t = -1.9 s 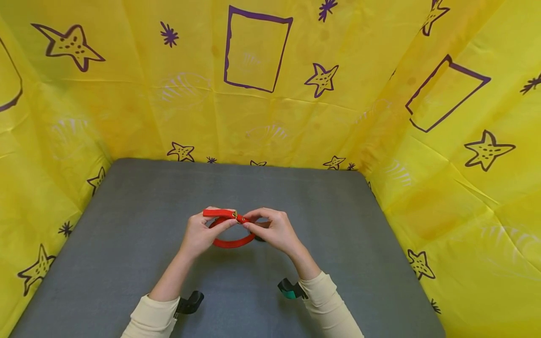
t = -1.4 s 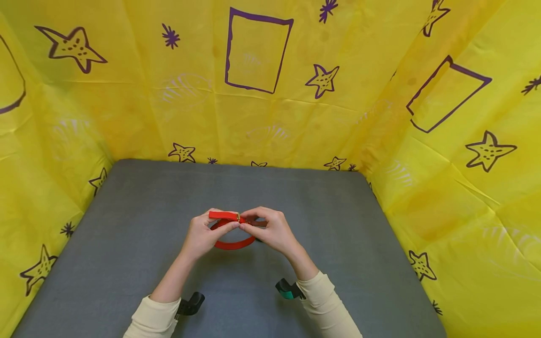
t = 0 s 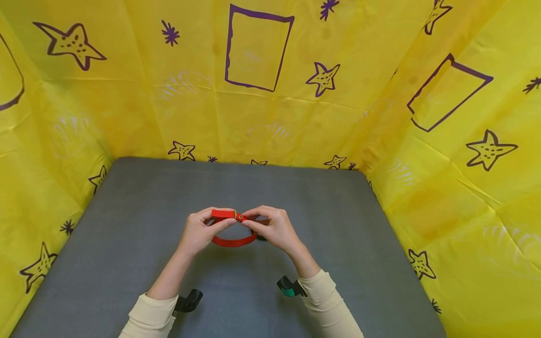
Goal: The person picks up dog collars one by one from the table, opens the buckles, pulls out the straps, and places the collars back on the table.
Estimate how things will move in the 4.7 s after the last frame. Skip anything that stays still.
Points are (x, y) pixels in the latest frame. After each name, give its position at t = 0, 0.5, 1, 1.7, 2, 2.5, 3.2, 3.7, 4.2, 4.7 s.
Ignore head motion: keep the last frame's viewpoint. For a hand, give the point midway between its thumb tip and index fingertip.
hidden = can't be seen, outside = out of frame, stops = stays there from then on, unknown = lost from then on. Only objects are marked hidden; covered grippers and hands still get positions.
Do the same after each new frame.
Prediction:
red dog collar: (234, 243) (234, 244) (233, 246) (233, 246) (233, 245) (234, 244) (236, 236) (240, 219) (242, 198) (243, 193)
left hand: (229, 219) (230, 219) (230, 217) (226, 215) (223, 212) (212, 207) (193, 199) (187, 189) (183, 182) (186, 181)
right hand: (239, 223) (238, 222) (239, 223) (244, 223) (247, 221) (259, 212) (279, 197) (290, 188) stops

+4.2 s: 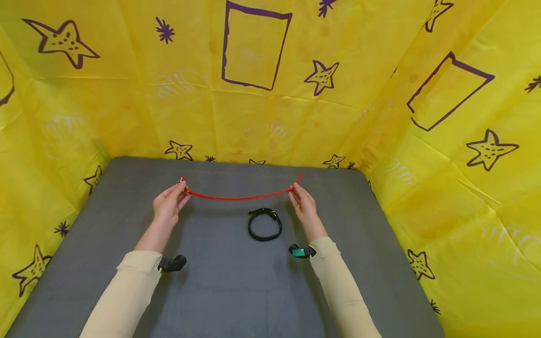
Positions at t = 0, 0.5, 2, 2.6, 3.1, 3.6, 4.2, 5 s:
left hand: (179, 183) (183, 182) (185, 190) (185, 191) (184, 191) (183, 191) (185, 189) (201, 193)
right hand: (292, 184) (289, 188) (288, 193) (287, 194) (287, 193) (287, 194) (287, 195) (285, 199)

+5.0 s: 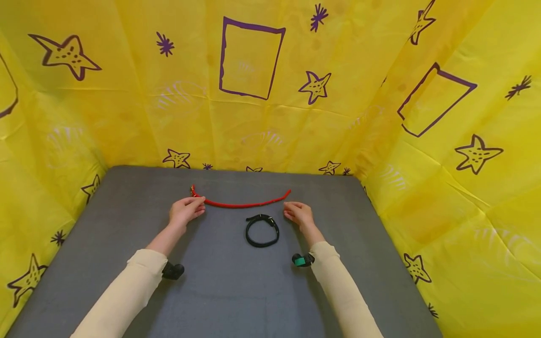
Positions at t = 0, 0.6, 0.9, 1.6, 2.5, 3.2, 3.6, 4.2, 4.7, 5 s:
black dog collar: (262, 245) (262, 245) (262, 245) (262, 245) (262, 245) (263, 246) (261, 244) (253, 239) (248, 235) (246, 235)
left hand: (198, 199) (214, 209) (222, 217) (233, 224) (244, 232) (245, 232) (244, 231) (236, 225) (228, 221) (226, 223)
right hand: (282, 205) (280, 211) (278, 216) (276, 222) (272, 228) (272, 229) (271, 225) (265, 217) (260, 213) (259, 214)

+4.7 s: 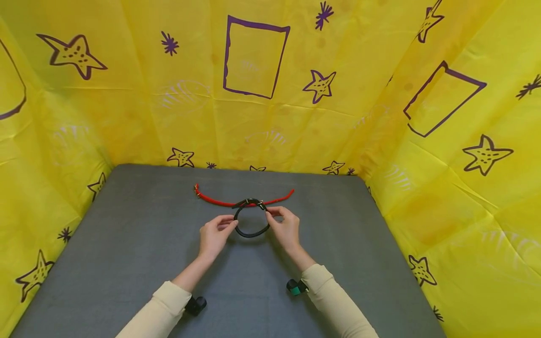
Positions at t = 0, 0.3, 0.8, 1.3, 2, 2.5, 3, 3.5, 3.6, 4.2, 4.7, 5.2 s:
black dog collar: (251, 235) (249, 234) (247, 236) (246, 240) (244, 243) (244, 243) (243, 246) stops
left hand: (232, 221) (229, 222) (226, 222) (229, 218) (227, 221) (229, 224) (229, 226) (236, 227) (236, 228) (238, 231) stops
right hand: (263, 212) (262, 213) (261, 214) (259, 215) (254, 215) (249, 216) (248, 223) (245, 228) (245, 228) (240, 231) stops

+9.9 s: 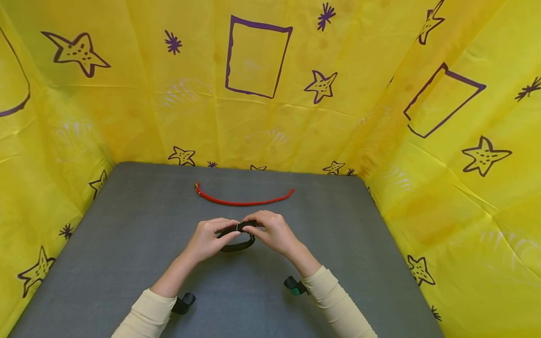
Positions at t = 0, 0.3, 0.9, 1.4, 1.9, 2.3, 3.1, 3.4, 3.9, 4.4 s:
right hand: (240, 228) (242, 223) (244, 216) (243, 218) (243, 222) (244, 221) (243, 223) (241, 224) (239, 228) (238, 228)

